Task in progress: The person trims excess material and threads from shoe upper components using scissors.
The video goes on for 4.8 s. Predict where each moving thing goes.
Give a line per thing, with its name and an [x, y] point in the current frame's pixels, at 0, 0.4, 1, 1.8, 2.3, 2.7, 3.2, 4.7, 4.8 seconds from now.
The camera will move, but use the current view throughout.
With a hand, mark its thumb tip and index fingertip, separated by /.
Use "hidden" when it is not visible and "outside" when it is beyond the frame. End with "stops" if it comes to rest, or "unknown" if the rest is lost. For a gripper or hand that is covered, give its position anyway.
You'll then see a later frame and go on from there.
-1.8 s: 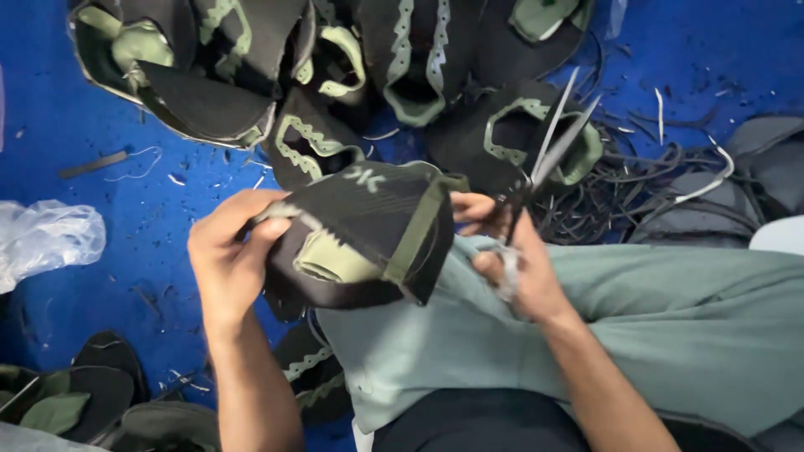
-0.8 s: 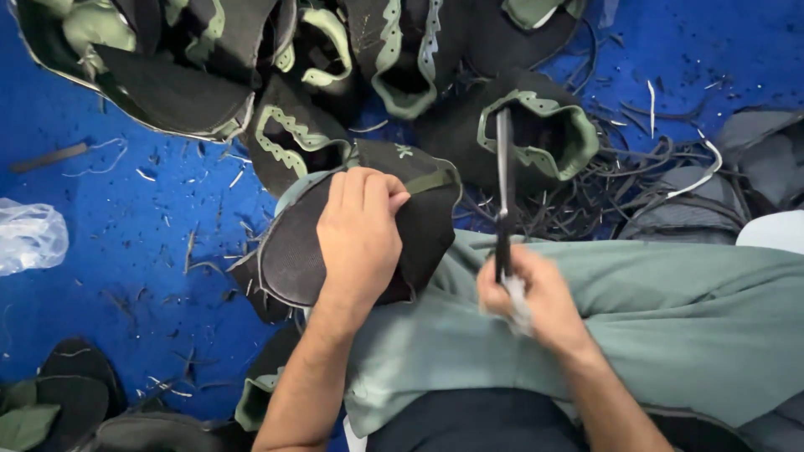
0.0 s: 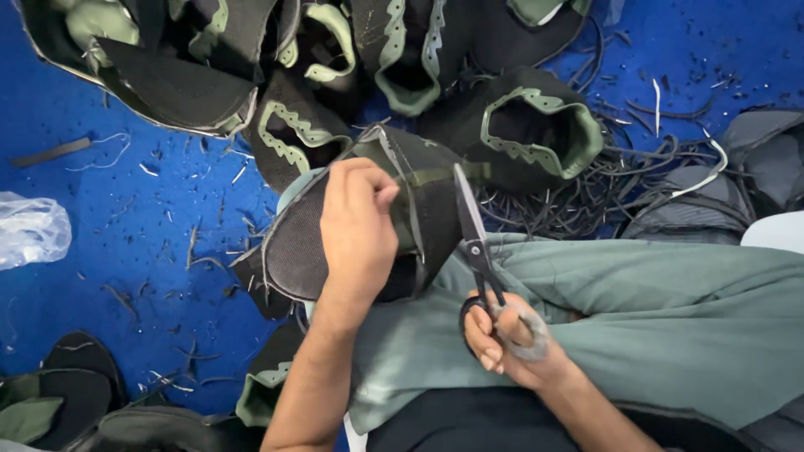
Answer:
black-handled scissors: [476, 252] [536, 219] [492, 244] [516, 247] [546, 219] [719, 184] [543, 219] [632, 188] [626, 199]
black shoe upper with green trim: [371, 216] [365, 215] [371, 202] [377, 200] [374, 201] [524, 198] [429, 127] [495, 113] [493, 113]
left hand: [393, 187]/[383, 183] [456, 233]/[421, 203] [450, 228]/[441, 206] [448, 234]/[442, 210] [444, 228]/[439, 199] [518, 301]/[534, 218] [468, 185]/[459, 167] [469, 234]/[469, 182] [455, 201]/[444, 159]
right hand: [519, 316]/[488, 328] [510, 285]/[530, 280] [485, 316]/[526, 285] [489, 285]/[517, 272] [506, 268]/[521, 266] [580, 239]/[616, 213] [512, 252]/[554, 245] [539, 234]/[565, 211] [528, 231]/[551, 207]

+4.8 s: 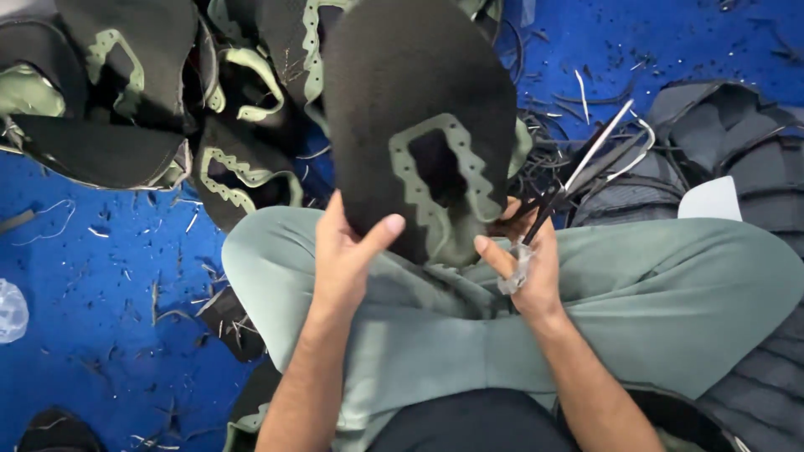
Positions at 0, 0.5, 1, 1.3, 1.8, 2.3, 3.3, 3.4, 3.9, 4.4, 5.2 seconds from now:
black-handled scissors: [560, 196] [489, 220] [506, 205] [563, 165] [564, 173] [565, 188] [583, 205] [586, 190] [529, 176] [545, 196] [433, 281]
black shoe upper with green trim: [422, 132] [381, 142] [394, 148] [442, 214] [435, 180] [416, 185] hidden hidden hidden hidden hidden
black shoe upper with green trim: [519, 148] [519, 148] [519, 148] [519, 148] [519, 148] [519, 148] [489, 122] [449, 64] [400, 169] [426, 202] [302, 253]
left hand: [397, 222]/[382, 183] [364, 226]/[352, 187] [359, 231]/[348, 189] [391, 240]/[404, 238] [395, 205]/[368, 150] [391, 134]/[401, 78] [462, 123]/[455, 112] [415, 92]/[406, 75] [326, 116]/[353, 104] [342, 272]/[323, 217] [292, 309]/[243, 287]
right hand: [476, 239]/[494, 213] [477, 241]/[507, 248] [485, 223]/[504, 230] [575, 213]/[507, 203] [491, 228]/[500, 198] [523, 199]/[517, 216] [540, 218]/[522, 225] [535, 212]/[521, 220] [508, 232]/[508, 247] [478, 253]/[486, 233] [419, 338]/[430, 319]

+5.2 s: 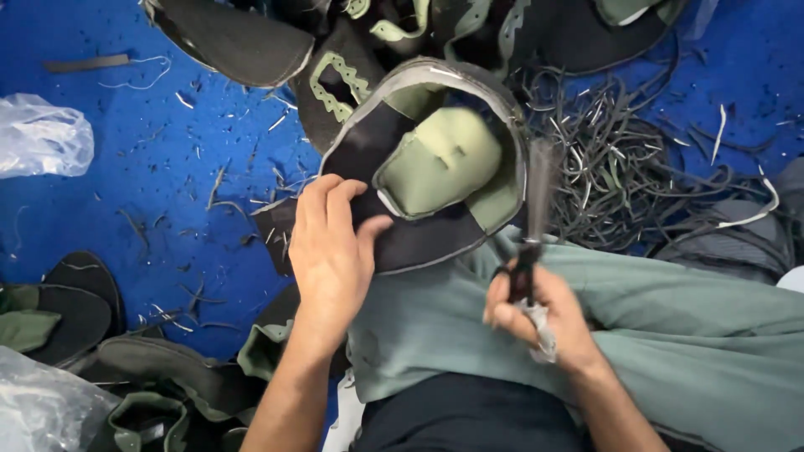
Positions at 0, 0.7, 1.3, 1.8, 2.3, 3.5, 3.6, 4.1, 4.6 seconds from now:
black-handled scissors: [530, 249] [435, 251] [444, 244] [414, 229] [553, 167] [571, 185] [566, 189] [572, 177] [578, 174]
left hand: [388, 224]/[357, 181] [344, 175]/[332, 175] [300, 127]/[300, 127] [303, 141]/[310, 142] [340, 165]/[339, 123] [434, 270]/[441, 272] [377, 187]/[375, 157] [415, 271]/[398, 221] [422, 294]/[394, 206]
right hand: [497, 298]/[509, 286] [467, 303]/[475, 314] [496, 308]/[474, 323] [451, 259]/[432, 278] [477, 211]/[493, 177] [493, 216]/[506, 201] [487, 216]/[502, 204] [497, 209]/[511, 193] [505, 209]/[514, 190]

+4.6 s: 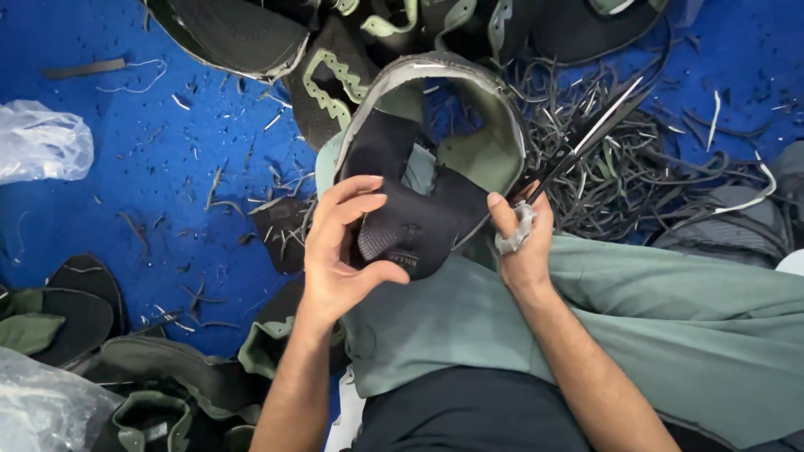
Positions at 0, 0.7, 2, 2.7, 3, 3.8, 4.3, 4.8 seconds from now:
black-handled scissors: [563, 161] [577, 216] [665, 180] [441, 271] [435, 264] [404, 242] [408, 215] [426, 254]
black shoe upper with green trim: [427, 163] [454, 145] [462, 189] [400, 170] [402, 169] [416, 174] [411, 171] [405, 169]
left hand: [412, 283]/[381, 197] [471, 188]/[448, 100] [465, 153]/[443, 105] [345, 230]/[327, 203] [342, 215]/[333, 213] [326, 180]/[324, 177] [308, 174]/[304, 173] [313, 168]/[311, 166]
right hand: [493, 198]/[501, 179] [490, 216]/[521, 190] [587, 218]/[588, 194] [472, 351]/[466, 339] [510, 314]/[478, 328] [468, 286]/[448, 309] [469, 286]/[425, 294] [493, 299]/[443, 339]

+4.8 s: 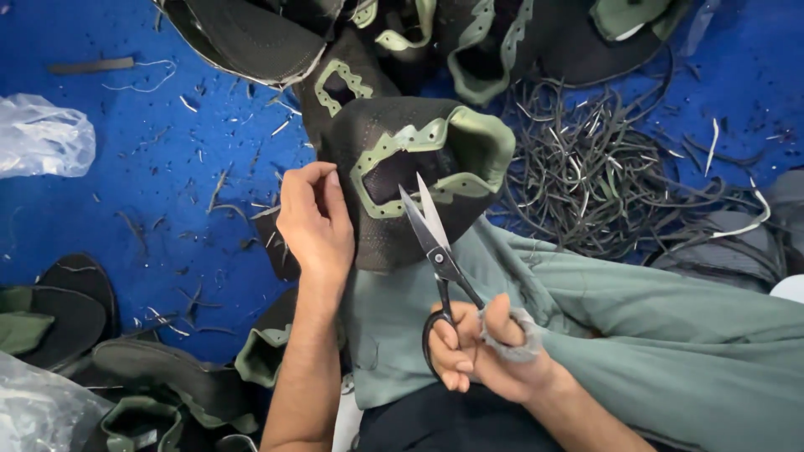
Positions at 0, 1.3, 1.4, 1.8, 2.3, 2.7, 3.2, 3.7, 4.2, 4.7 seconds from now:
black-handled scissors: [441, 260] [597, 194] [598, 198] [602, 213] [614, 204] [600, 197] [602, 186] [599, 193] [569, 184] [540, 52]
black shoe upper with green trim: [412, 178] [500, 144] [690, 91] outside outside hidden hidden hidden hidden hidden
black shoe upper with green trim: [494, 40] [494, 40] [494, 40] [494, 40] [494, 40] [494, 40] [589, 33] [565, 30] [492, 52] [492, 52]
left hand: [330, 172]/[328, 169] [598, 141]/[619, 98] outside [690, 126]/[722, 91] outside outside outside [505, 63]/outside outside outside
right hand: [509, 305]/[455, 346] [571, 192]/[555, 208] [574, 190]/[555, 204] [575, 207]/[557, 215] [575, 211]/[553, 225] [562, 209]/[546, 225] [557, 206]/[542, 221] [560, 206]/[542, 221] [540, 224]/[517, 230] [574, 77]/[537, 124]

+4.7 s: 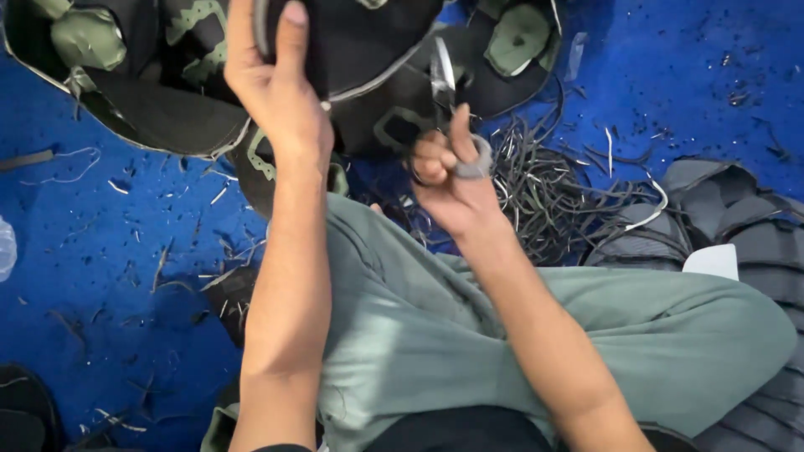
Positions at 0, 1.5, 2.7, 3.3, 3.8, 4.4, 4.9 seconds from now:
black-handled scissors: [443, 98] [500, 250] [402, 310] [386, 292] [390, 304] [486, 256] [457, 172]
black shoe upper with green trim: [349, 35] [375, 231] [366, 227] [369, 229] [371, 226] [365, 223] [356, 226]
left hand: [304, 15]/outside [323, 338]/[337, 300] [291, 238]/[286, 213] [271, 232]/[264, 233] [373, 231]/[382, 220] [398, 258]/[378, 208] [260, 224]/[266, 226]
right hand: [476, 114]/[452, 156] [505, 314]/[476, 298] [467, 337]/[450, 364] [452, 319]/[433, 347] [443, 331]/[428, 355] [515, 327]/[504, 332] [430, 224]/[448, 203]

